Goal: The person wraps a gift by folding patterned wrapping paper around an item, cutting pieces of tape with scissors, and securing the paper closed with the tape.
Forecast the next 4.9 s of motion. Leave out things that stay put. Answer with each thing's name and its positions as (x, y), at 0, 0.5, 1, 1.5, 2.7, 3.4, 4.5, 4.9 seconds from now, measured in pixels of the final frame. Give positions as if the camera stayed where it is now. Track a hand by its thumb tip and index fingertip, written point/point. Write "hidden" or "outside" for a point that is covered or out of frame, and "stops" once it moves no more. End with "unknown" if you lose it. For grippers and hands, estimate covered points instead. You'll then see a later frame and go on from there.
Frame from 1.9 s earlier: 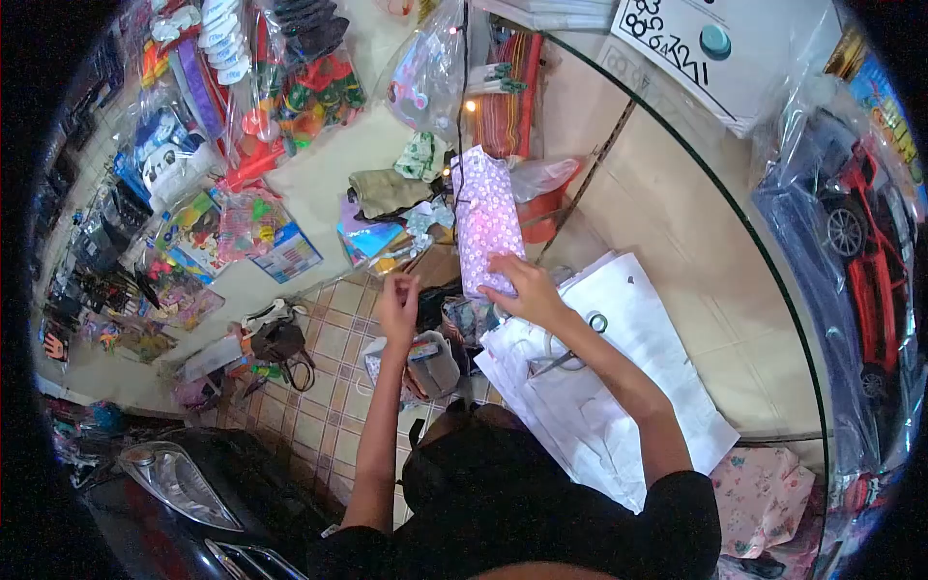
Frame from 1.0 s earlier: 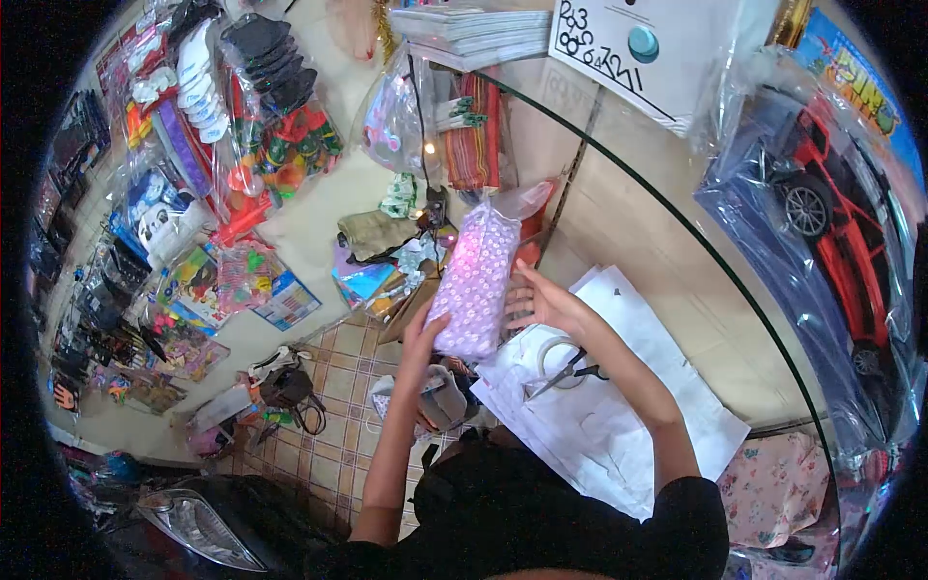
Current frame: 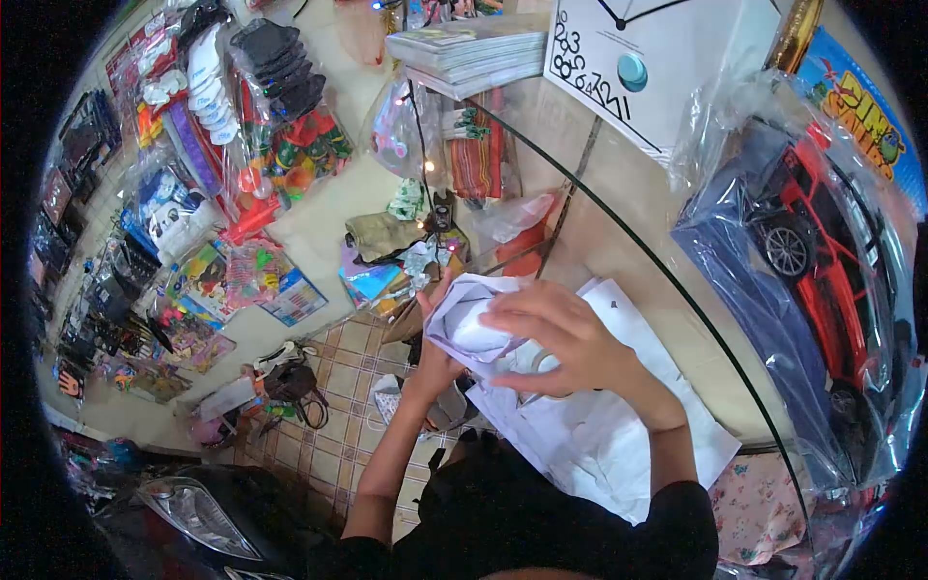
gift wrapped in purple floral paper: (476, 322) (490, 321) (492, 323) (502, 341) (505, 305) (500, 307) (504, 305) (500, 294)
left hand: (492, 346)/(454, 285) (485, 352)/(436, 287) (491, 361)/(426, 317) (502, 367)/(448, 332) (506, 346)/(446, 312) (491, 348)/(449, 294) (506, 358)/(496, 306) (496, 348)/(502, 301)
right hand: (499, 386)/(489, 312) (498, 373)/(496, 347) (507, 346)/(490, 303) (475, 322)/(470, 305) (500, 359)/(499, 353) (477, 364)/(482, 329) (500, 366)/(510, 345) (501, 347)/(505, 305)

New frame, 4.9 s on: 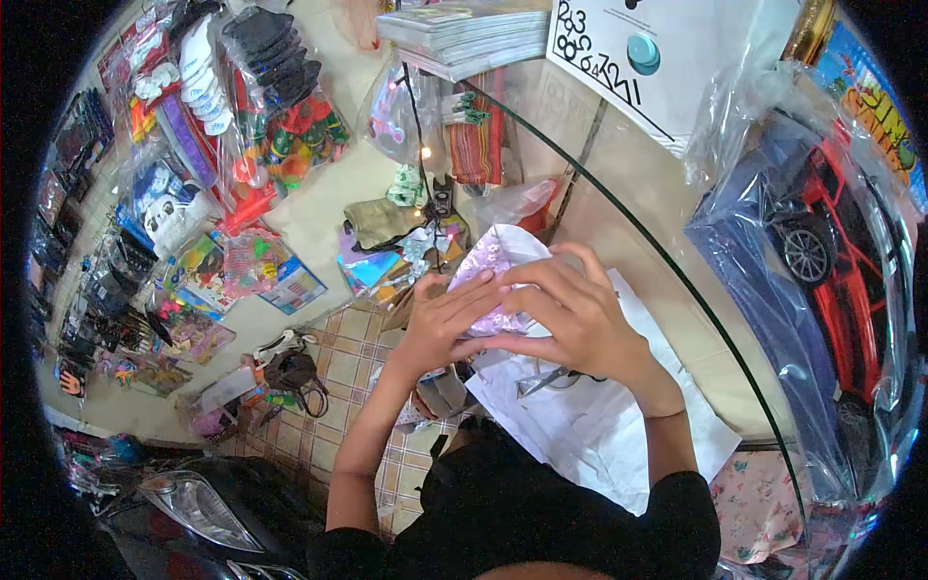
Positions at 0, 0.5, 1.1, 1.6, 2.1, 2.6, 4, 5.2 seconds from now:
gift wrapped in purple floral paper: (499, 286) (491, 276) (489, 280) (495, 290) (500, 281) (496, 277) (490, 298) (482, 306)
left hand: (495, 341)/(501, 293) (492, 334)/(486, 285) (492, 322)/(423, 266) (493, 335)/(434, 265) (499, 324)/(446, 254) (478, 322)/(471, 308) (472, 337)/(467, 326) (466, 294)/(466, 286)
right hand: (499, 343)/(504, 300) (497, 335)/(489, 318) (489, 330)/(483, 321) (490, 346)/(474, 335) (489, 337)/(480, 310) (481, 330)/(494, 310) (483, 291)/(473, 264) (503, 281)/(473, 277)

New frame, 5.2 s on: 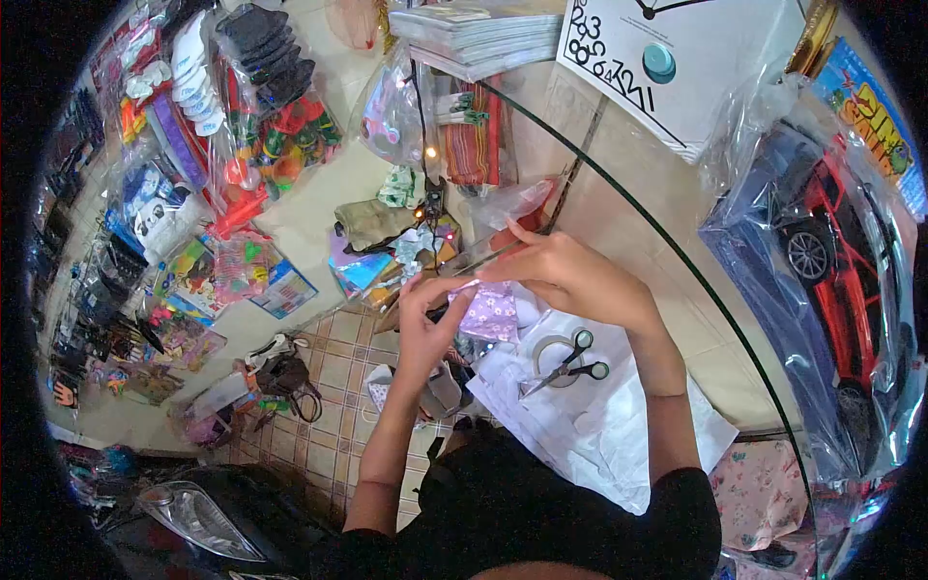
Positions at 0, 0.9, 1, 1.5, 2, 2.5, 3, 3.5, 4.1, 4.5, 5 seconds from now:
gift wrapped in purple floral paper: (490, 307) (481, 308) (486, 299) (490, 289) (497, 282) (500, 281) (496, 285) (491, 287) stops
left hand: (472, 296)/(472, 287) (490, 350)/(478, 303) (487, 350)/(484, 302) (474, 340)/(488, 302) (480, 334)/(502, 305) (479, 334)/(503, 305) (478, 338)/(496, 307) (476, 332)/(486, 306) (477, 329)/(489, 282) stops
right hand: (514, 282)/(484, 278) (509, 337)/(523, 280) (510, 331)/(530, 274) (518, 342)/(513, 284) (540, 320)/(529, 297) (559, 306)/(553, 283) (543, 324)/(508, 286) (523, 332)/(504, 294) (512, 339)/(505, 300) (523, 326)/(510, 303) (515, 325)/(510, 310)

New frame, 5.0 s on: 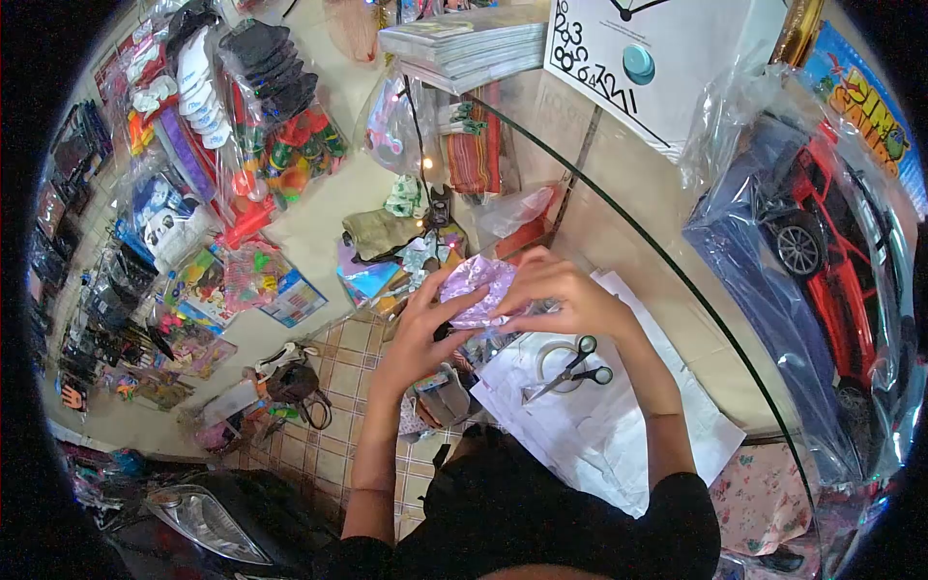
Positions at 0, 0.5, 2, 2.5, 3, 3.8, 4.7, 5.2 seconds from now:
gift wrapped in purple floral paper: (481, 293) (491, 309) (491, 309) (491, 304) (495, 306) (492, 303) (477, 287) (477, 288)
left hand: (474, 336)/(484, 289) (470, 350)/(491, 305) (475, 351)/(494, 308) (474, 353)/(489, 304) (489, 277)/(486, 262) (475, 264)/(475, 258) (476, 291)/(463, 255) (477, 287)/(455, 245)
right hand: (511, 330)/(505, 314) (523, 303)/(507, 270) (512, 287)/(503, 271) (498, 283)/(495, 264) (503, 283)/(501, 265) (505, 283)/(501, 274) (505, 330)/(498, 293) (503, 331)/(502, 309)

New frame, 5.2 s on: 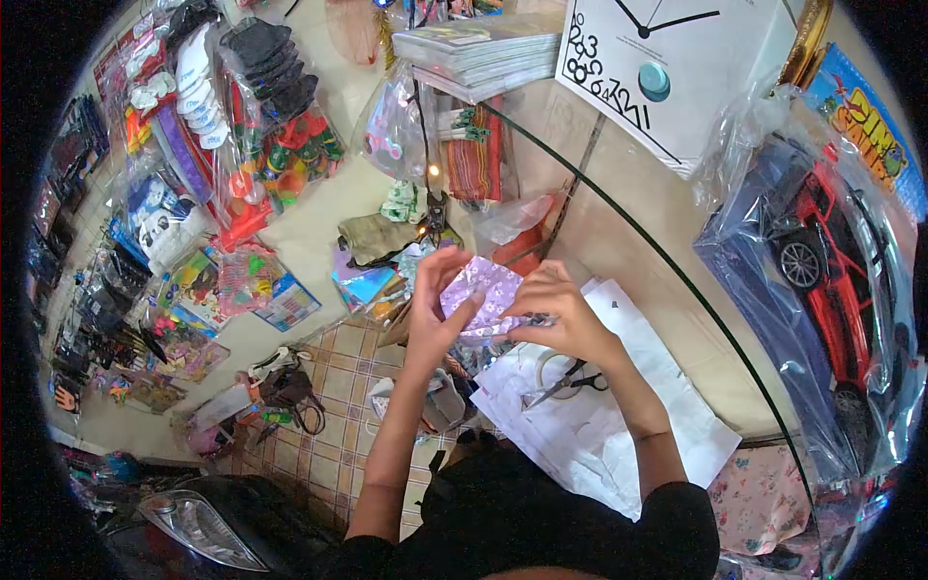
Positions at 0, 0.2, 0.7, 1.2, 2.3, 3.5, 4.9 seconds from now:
left hand: (483, 297)/(460, 254) (488, 331)/(470, 294) (500, 332)/(494, 318) (481, 319)/(480, 324) (482, 333)/(454, 280) (487, 363)/(486, 353) (492, 358)/(483, 357)
right hand: (509, 341)/(508, 319) (515, 337)/(514, 317) (512, 328)/(517, 307) (503, 307)/(508, 304) (528, 298)/(523, 288) (514, 373)/(511, 358) (511, 352)/(520, 345)

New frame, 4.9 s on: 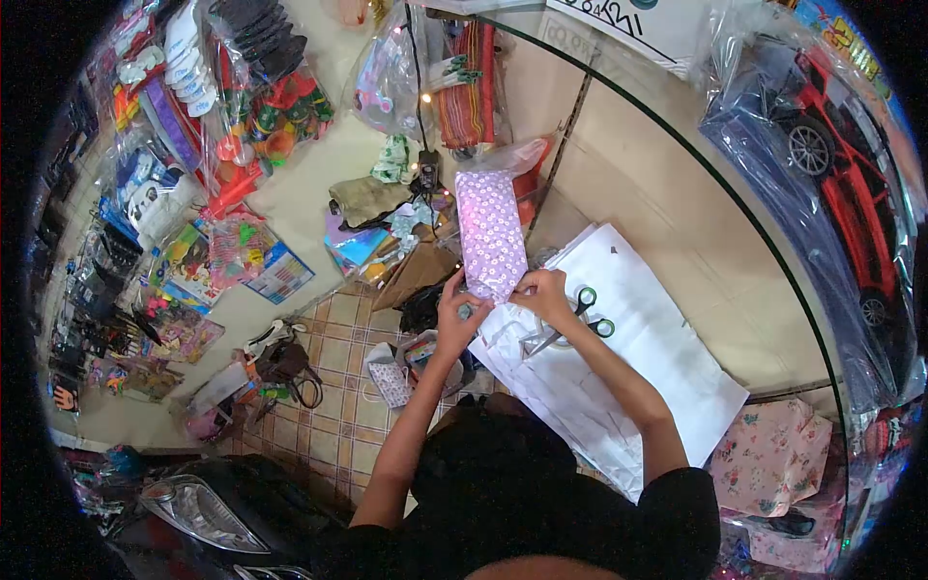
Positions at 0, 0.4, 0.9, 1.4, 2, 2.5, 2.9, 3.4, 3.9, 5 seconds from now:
left hand: (490, 305)/(480, 304) (486, 305)/(481, 308) (490, 303)/(483, 308) (486, 303)/(466, 292) (487, 301)/(465, 284) (486, 299)/(457, 279) (492, 298)/(497, 308) (493, 293)/(493, 293) (491, 294)/(491, 294) (480, 291)/(487, 280)
right hand: (510, 299)/(518, 292) (505, 301)/(515, 297) (510, 304)/(512, 300) (512, 307)/(514, 302) (522, 301)/(517, 287) (515, 294)/(511, 286) (515, 294)/(507, 286) (510, 294)/(508, 284) (506, 297)/(501, 273) (504, 291)/(512, 284)

